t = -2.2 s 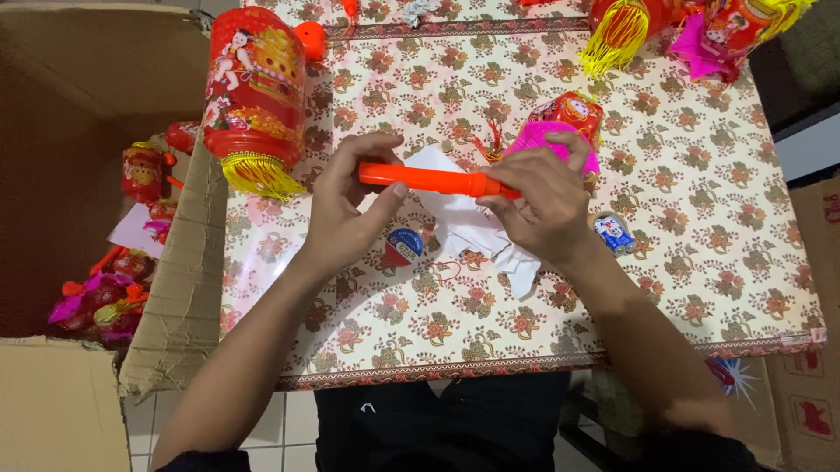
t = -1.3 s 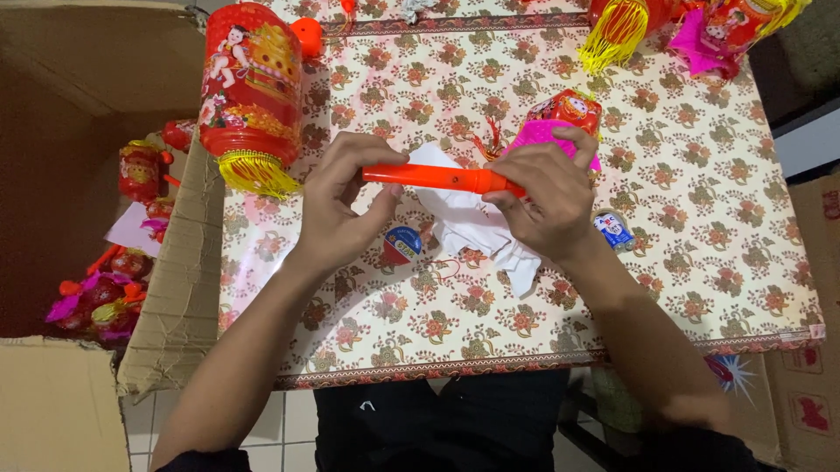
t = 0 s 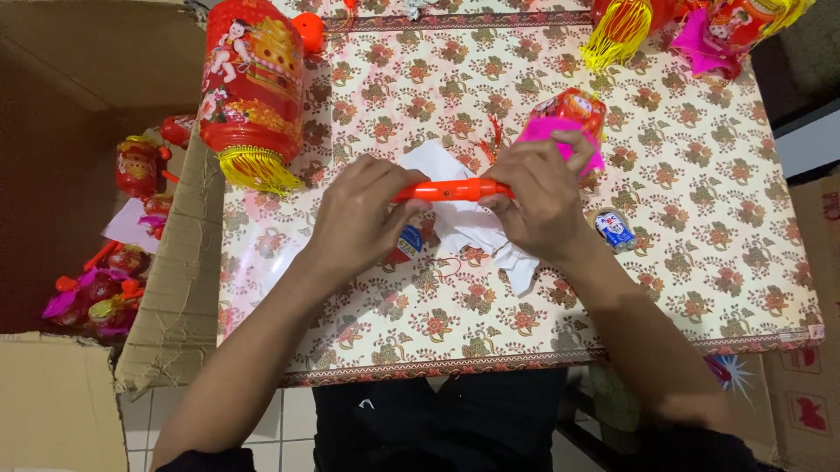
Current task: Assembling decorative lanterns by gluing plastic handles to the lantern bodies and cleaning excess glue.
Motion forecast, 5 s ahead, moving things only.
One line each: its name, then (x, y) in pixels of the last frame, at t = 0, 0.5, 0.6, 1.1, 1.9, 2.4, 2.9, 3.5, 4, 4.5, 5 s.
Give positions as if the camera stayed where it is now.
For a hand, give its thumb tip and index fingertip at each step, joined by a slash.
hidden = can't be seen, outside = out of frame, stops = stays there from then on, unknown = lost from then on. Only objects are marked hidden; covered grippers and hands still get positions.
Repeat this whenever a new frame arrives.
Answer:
small red lantern with pink roof and orange handle: (564, 127) (555, 135) (551, 137) (530, 132) (521, 132) (490, 137) (438, 150) (447, 170) (468, 189) (446, 172) (459, 185)
white tissue: (449, 210) (449, 210) (449, 210) (449, 210) (460, 201) (525, 129) (489, 176) (497, 214) (535, 183) (577, 165) (498, 211)
left hand: (424, 197)/(425, 182) (424, 191)/(424, 152) (417, 176)/(421, 166) (396, 161)/(412, 183) (388, 155)/(395, 150) (424, 183)/(404, 186) (440, 206)/(397, 136) (442, 212)/(391, 133) (480, 242)/(426, 166) (439, 221)/(377, 129) (472, 244)/(423, 151)
right hand: (473, 201)/(485, 176) (614, 107)/(586, 84) (579, 116)/(561, 85) (546, 124)/(536, 86) (472, 200)/(463, 190) (518, 131)/(526, 96) (468, 209)/(482, 151) (531, 196)/(498, 181) (479, 214)/(508, 136) (554, 168)/(553, 146) (494, 221)/(498, 199)

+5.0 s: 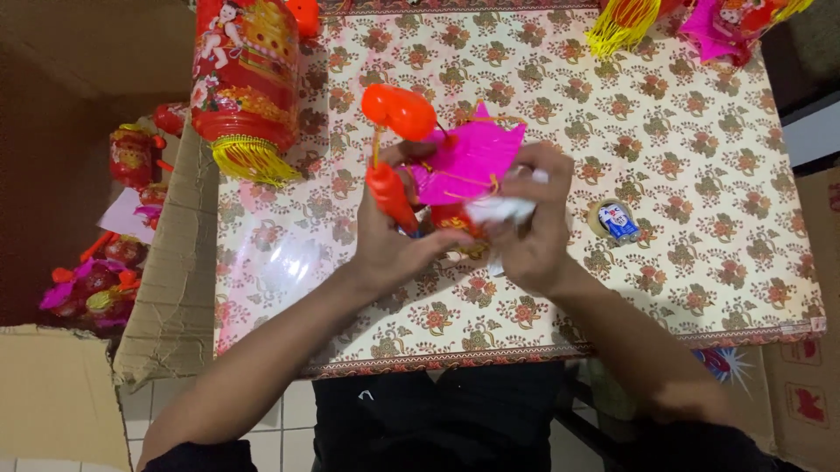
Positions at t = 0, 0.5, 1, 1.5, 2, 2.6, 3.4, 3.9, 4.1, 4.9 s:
small red lantern with pink roof and orange handle: (459, 177) (445, 155) (459, 160) (459, 174) (451, 153) (452, 162) (436, 142) (448, 161) (449, 149) (418, 138)
white tissue: (501, 207) (496, 197) (528, 176) (539, 192) (530, 179) (511, 209) (549, 131) (515, 162) (521, 151) (548, 162)
left hand: (472, 238)/(422, 142) (435, 205)/(380, 133) (443, 209)/(387, 116) (458, 249)/(402, 164) (415, 182)/(390, 128) (453, 221)/(407, 152) (407, 176)/(403, 120) (423, 207)/(400, 147) (423, 188)/(407, 130) (366, 163)/(397, 139)
right hand: (495, 215)/(500, 192) (484, 223)/(483, 201) (509, 183)/(506, 138) (461, 223)/(457, 182) (481, 210)/(516, 166) (470, 215)/(503, 140) (567, 165)/(542, 166) (504, 185)/(490, 179) (497, 191)/(489, 159) (553, 136)/(511, 168)

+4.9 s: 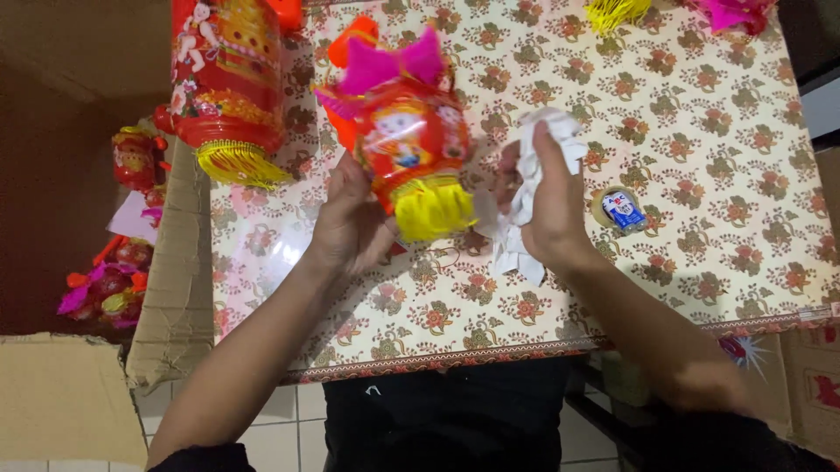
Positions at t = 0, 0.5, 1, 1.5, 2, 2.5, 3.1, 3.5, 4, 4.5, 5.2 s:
small red lantern with pink roof and orange handle: (407, 131) (460, 169) (453, 170) (447, 167) (435, 159) (443, 171) (427, 161) (427, 168) (449, 188) (440, 174) (433, 168)
white tissue: (545, 151) (528, 188) (527, 162) (525, 159) (487, 206) (499, 187) (467, 216) (486, 206) (499, 239) (493, 219) (456, 234)
left hand: (352, 161)/(386, 132) (448, 247)/(412, 159) (443, 239)/(421, 144) (421, 214)/(406, 124) (417, 208)/(398, 136) (434, 243)/(402, 142) (392, 201)/(382, 146) (392, 206)/(394, 127) (428, 247)/(411, 136) (417, 217)/(399, 121) (414, 187)/(400, 139)
right hand: (550, 123)/(506, 159) (508, 180)/(523, 146) (520, 154)/(517, 148) (508, 189)/(515, 150) (456, 206)/(502, 169) (471, 197)/(485, 155) (441, 226)/(486, 155) (469, 216)/(506, 162) (487, 186)/(483, 158) (495, 172)/(483, 159) (437, 246)/(470, 188)

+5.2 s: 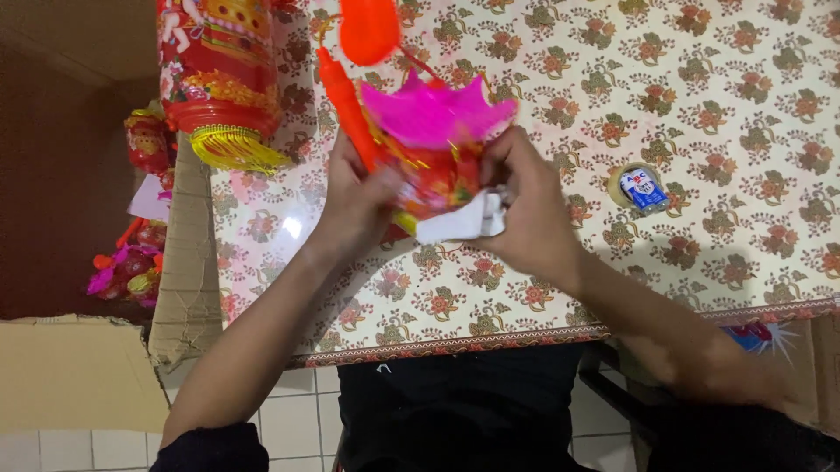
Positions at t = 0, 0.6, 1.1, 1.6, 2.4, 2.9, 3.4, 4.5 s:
small red lantern with pink roof and orange handle: (433, 151) (437, 176) (418, 170) (439, 167) (443, 167) (435, 165) (440, 159) (455, 178)
white tissue: (459, 220) (493, 221) (463, 230) (491, 216) (509, 198) (499, 198) (505, 209) (555, 239)
left hand: (411, 173)/(397, 120) (402, 185)/(428, 157) (362, 182)/(412, 150) (397, 173)/(430, 153) (409, 204)/(437, 134) (394, 194)/(410, 141) (386, 184)/(391, 176) (429, 206)/(447, 133)
right hand: (440, 233)/(474, 170) (471, 174)/(480, 145) (438, 238)/(459, 159) (506, 152)/(484, 150) (506, 154)/(504, 146) (477, 183)/(494, 157) (483, 186)/(510, 151) (504, 180)/(485, 142)

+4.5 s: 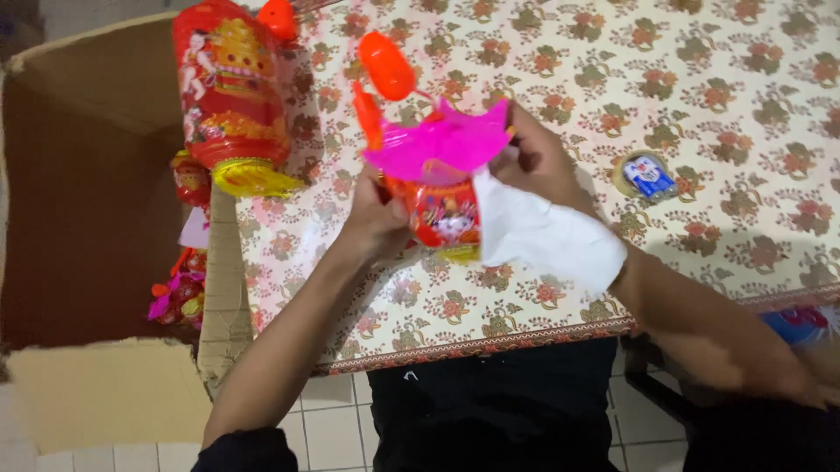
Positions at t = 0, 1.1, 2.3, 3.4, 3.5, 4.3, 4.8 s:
small red lantern with pink roof and orange handle: (442, 184) (426, 144) (482, 129) (465, 164) (473, 151) outside outside
white tissue: (541, 233) (505, 176) hidden hidden hidden (530, 144) (530, 144)
left hand: (420, 213)/(436, 143) (416, 188)/(359, 113) (367, 155)/(353, 128) (422, 182)/(427, 145) (417, 171)/(419, 138) outside outside
right hand: (480, 181)/(469, 148) (503, 137)/(506, 88) (496, 101)/(514, 53) (482, 139)/(475, 100) (483, 164)/(519, 66) outside outside

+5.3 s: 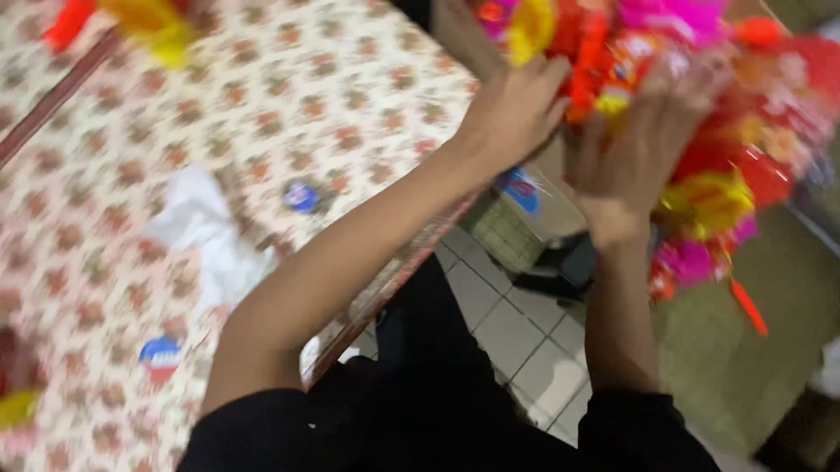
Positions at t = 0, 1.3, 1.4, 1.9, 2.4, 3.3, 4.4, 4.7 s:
large red cylindrical lantern with yellow tassel: (138, 13) (138, 13) outside outside (68, 212) (11, 270) (48, 295) outside
left hand: (559, 99)/(554, 85) (84, 184)/(99, 184) (82, 182)/(98, 181) (84, 185)/(83, 178) outside outside outside outside
right hand: (600, 102)/(671, 58) (160, 34)/outside (173, 27)/outside (155, 87)/(122, 4) (132, 126)/(174, 73) (155, 242)/(165, 227) (200, 317)/(185, 233) (43, 266)/(45, 204)

